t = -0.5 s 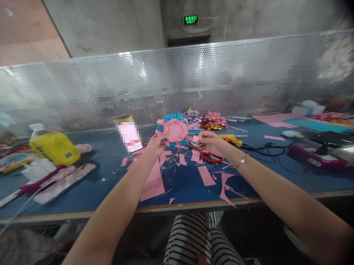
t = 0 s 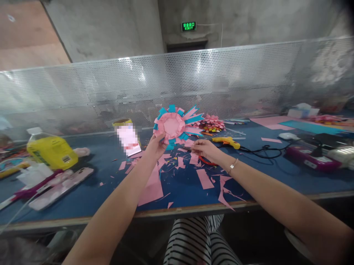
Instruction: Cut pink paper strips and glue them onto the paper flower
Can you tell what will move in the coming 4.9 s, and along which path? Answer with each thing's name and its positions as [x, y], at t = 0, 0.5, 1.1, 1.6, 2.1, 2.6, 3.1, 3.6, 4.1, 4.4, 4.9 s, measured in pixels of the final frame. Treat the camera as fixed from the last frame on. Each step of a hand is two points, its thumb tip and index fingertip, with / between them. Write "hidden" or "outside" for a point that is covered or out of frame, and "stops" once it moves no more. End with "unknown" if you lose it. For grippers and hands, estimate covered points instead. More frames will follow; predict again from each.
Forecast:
pink and blue paper flower: [172, 127] [179, 127] [183, 131] [188, 135] [191, 135] [191, 134] [191, 133] [190, 132] [189, 137] [187, 134] [184, 137]
left hand: [166, 133]/[162, 131] [173, 134]/[169, 132] [178, 137]/[173, 134] [188, 147]/[182, 140] [186, 141]/[181, 142] [186, 147]/[181, 142] [187, 144]/[182, 140] [185, 142]/[179, 133] [173, 141]/[180, 136] [177, 145]/[185, 144] [180, 147]/[185, 146]
right hand: [191, 146]/[195, 147] [191, 143]/[195, 144] [192, 141]/[194, 141] [196, 141]/[199, 139] [199, 142]/[201, 138] [198, 140]/[200, 138] [198, 139]/[202, 139] [199, 138]/[204, 139] [220, 122]/[222, 123] [208, 134]/[206, 135] [199, 146]/[196, 147]

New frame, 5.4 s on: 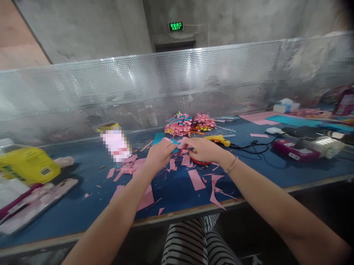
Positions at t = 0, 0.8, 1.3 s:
pink and blue paper flower: [176, 146] [179, 145] [172, 132]
left hand: [170, 152]/[176, 150] [170, 150]/[173, 146] [163, 142]/[159, 140]
right hand: [191, 151]/[184, 149] [187, 140]/[185, 143] [190, 136]/[195, 121]

